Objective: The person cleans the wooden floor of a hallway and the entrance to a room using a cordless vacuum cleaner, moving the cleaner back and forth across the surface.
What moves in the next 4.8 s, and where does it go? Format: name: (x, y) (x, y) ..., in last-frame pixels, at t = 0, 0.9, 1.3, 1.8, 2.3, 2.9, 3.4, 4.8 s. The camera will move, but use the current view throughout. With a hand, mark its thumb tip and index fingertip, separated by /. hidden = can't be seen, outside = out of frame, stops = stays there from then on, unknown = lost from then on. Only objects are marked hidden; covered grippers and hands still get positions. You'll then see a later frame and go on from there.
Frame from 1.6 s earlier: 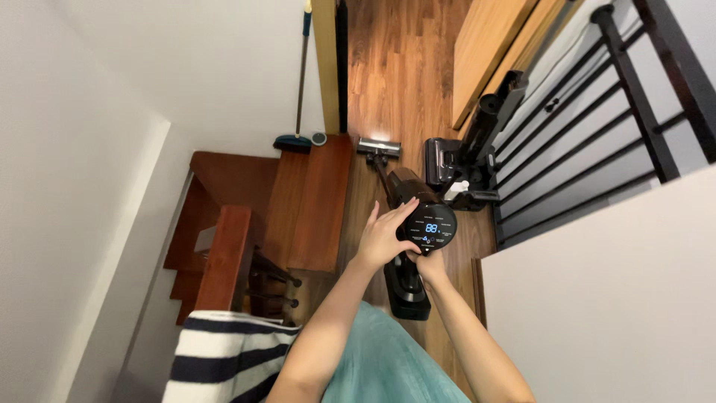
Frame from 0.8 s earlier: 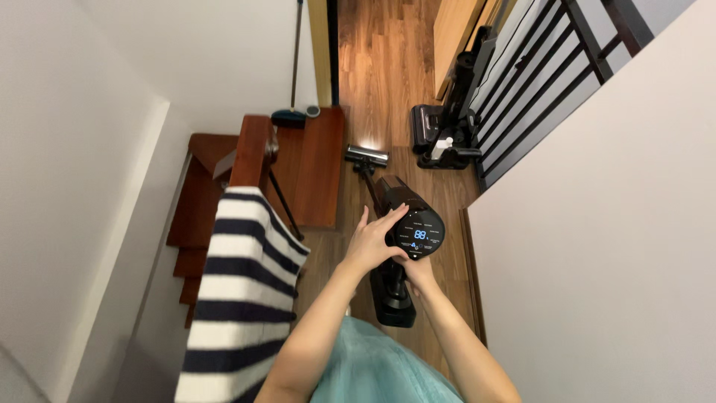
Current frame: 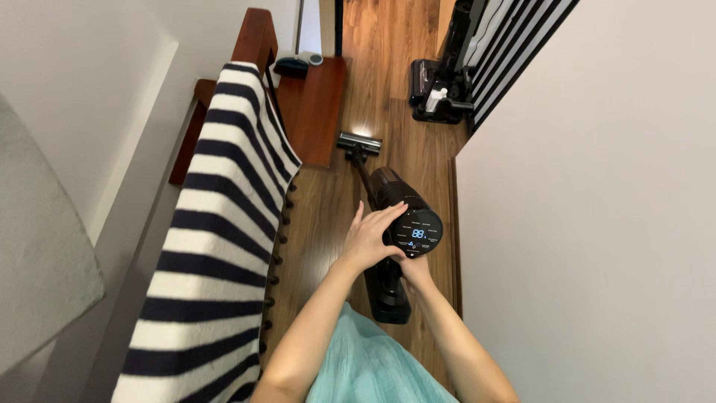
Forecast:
black cordless stick vacuum cleaner: (398, 206) (391, 272) (393, 268) (386, 234) (386, 197) (378, 185) (356, 166) (338, 85)
left hand: (402, 259)/(404, 205) (396, 340)/(383, 278) (409, 336)/(372, 288) (404, 292)/(372, 251) (409, 245)/(372, 211) (398, 229)/(364, 194) (362, 209)/(342, 164) (331, 112)/(332, 62)
right hand: (391, 251)/(396, 238) (388, 318)/(394, 304) (415, 311)/(416, 291) (407, 280)/(408, 261) (409, 240)/(410, 226) (394, 228)/(397, 215) (364, 220)/(367, 203) (341, 143)/(343, 131)

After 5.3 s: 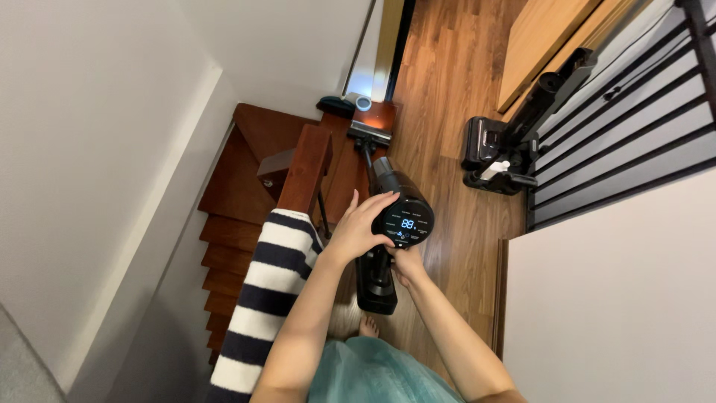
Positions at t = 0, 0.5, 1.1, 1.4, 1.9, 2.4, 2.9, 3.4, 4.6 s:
black cordless stick vacuum cleaner: (396, 197) (396, 172) (395, 169) (396, 168) (399, 169) (404, 163) (410, 162) (420, 168) (414, 166)
left hand: (393, 246)/(397, 193) (395, 215)/(396, 165) (393, 210)/(392, 160) (392, 207)/(397, 156) (394, 209)/(416, 162) (397, 199)/(420, 154) (405, 200)/(422, 154) (421, 205)/(430, 157) (410, 202)/(429, 160)
right hand: (387, 248)/(391, 233) (390, 228)/(392, 214) (389, 224)/(394, 211) (388, 222)/(396, 208) (380, 220)/(390, 205) (386, 215)/(396, 200) (395, 216)/(404, 201) (409, 227)/(418, 211) (401, 221)/(413, 206)

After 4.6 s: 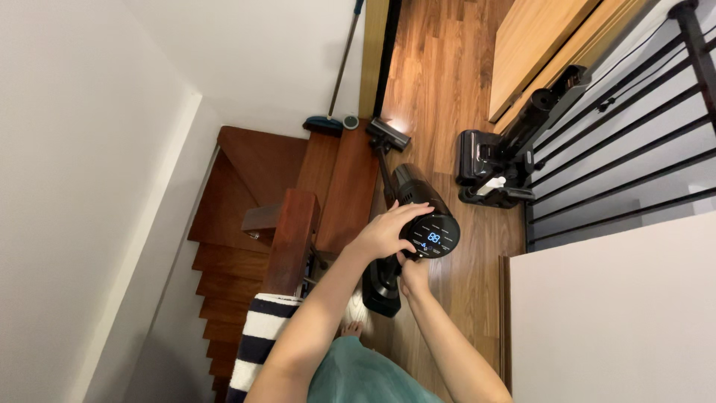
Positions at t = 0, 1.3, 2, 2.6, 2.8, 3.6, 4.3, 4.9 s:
black cordless stick vacuum cleaner: (414, 201) (427, 239) (427, 216) (427, 185) (426, 187) (429, 248) (431, 312) outside
left hand: (413, 253)/(432, 208) (426, 304)/(438, 254) (424, 270)/(431, 224) (424, 229)/(424, 185) (423, 230)/(424, 186) (427, 312)/(432, 264) outside/(435, 347) outside
right hand: (403, 253)/(415, 236) (415, 289)/(421, 272) (412, 264)/(416, 250) (416, 234)/(421, 219) (416, 234)/(419, 222) (416, 297)/(419, 282) (428, 355)/(429, 339) outside

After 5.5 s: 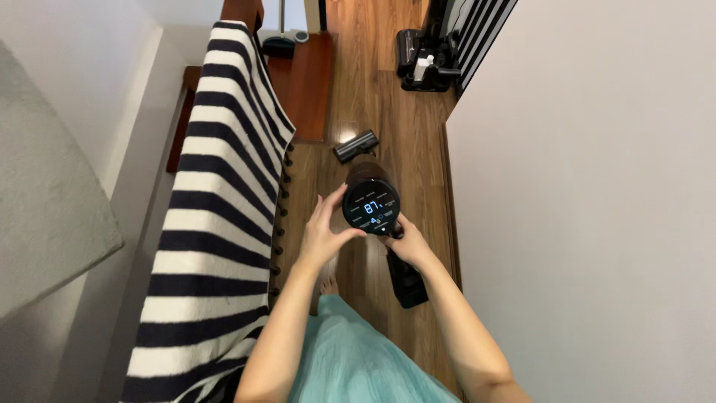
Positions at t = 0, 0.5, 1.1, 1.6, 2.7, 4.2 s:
black cordless stick vacuum cleaner: (369, 193) (379, 227) (386, 226) (395, 210) (434, 148) (411, 95)
left hand: (366, 235)/(343, 186) (365, 259)/(350, 215) (347, 306)/(354, 252) (361, 277)/(367, 225) (408, 204)/(414, 165) (384, 137)/(390, 108)
right hand: (380, 239)/(382, 214) (371, 271)/(379, 251) (362, 266)/(378, 254) (364, 244)/(362, 240) (403, 191)/(403, 190) (382, 137)/(394, 130)

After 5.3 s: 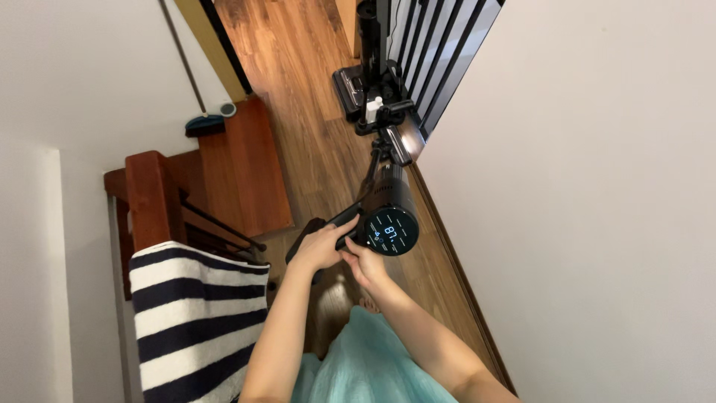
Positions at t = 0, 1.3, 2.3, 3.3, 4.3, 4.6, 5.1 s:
black cordless stick vacuum cleaner: (384, 207) (372, 168) (366, 171) (356, 178) (363, 190) (359, 208) (352, 239)
left hand: (340, 253)/(359, 216) (323, 208)/(345, 175) (316, 213)/(338, 177) (307, 223)/(329, 187) (310, 235)/(335, 199) (301, 258)/(328, 220) (308, 309)/(324, 263)
right hand: (349, 240)/(352, 226) (335, 196)/(341, 183) (330, 199)/(331, 190) (321, 206)/(324, 197) (330, 219)/(332, 209) (326, 239)/(324, 229) (322, 280)/(319, 268)

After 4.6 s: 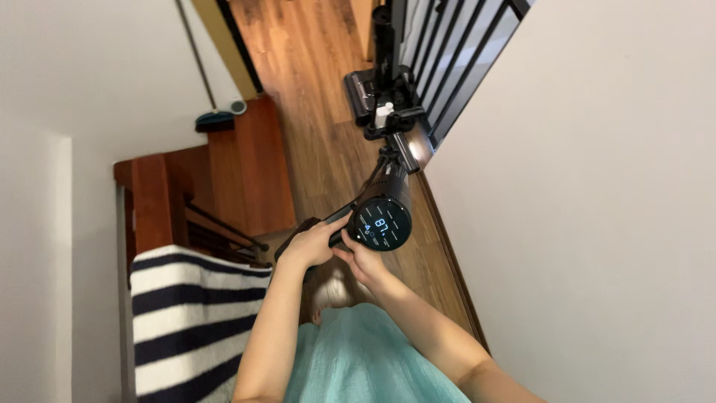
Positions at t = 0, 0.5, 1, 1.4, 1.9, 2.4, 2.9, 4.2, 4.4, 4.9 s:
black cordless stick vacuum cleaner: (381, 203) (374, 233) (364, 274) (375, 282) (383, 257) (378, 222) (353, 153) (300, 63) (300, 54) (299, 29)
left hand: (323, 250)/(350, 214) (329, 301)/(346, 256) (323, 355)/(336, 299) (362, 373)/(353, 312) (400, 330)/(392, 313) (403, 271)/(354, 232) (373, 197)/(332, 146) (289, 66)/(276, 23) (286, 54)/(280, 9) (280, 27)/outside
right hand: (346, 233)/(343, 223) (342, 274)/(338, 262) (338, 318)/(339, 304) (359, 335)/(362, 320) (401, 305)/(405, 269) (395, 262)/(394, 237) (362, 196)/(359, 187) (299, 116)/(302, 111) (294, 105)/(294, 101) (283, 66)/(284, 62)

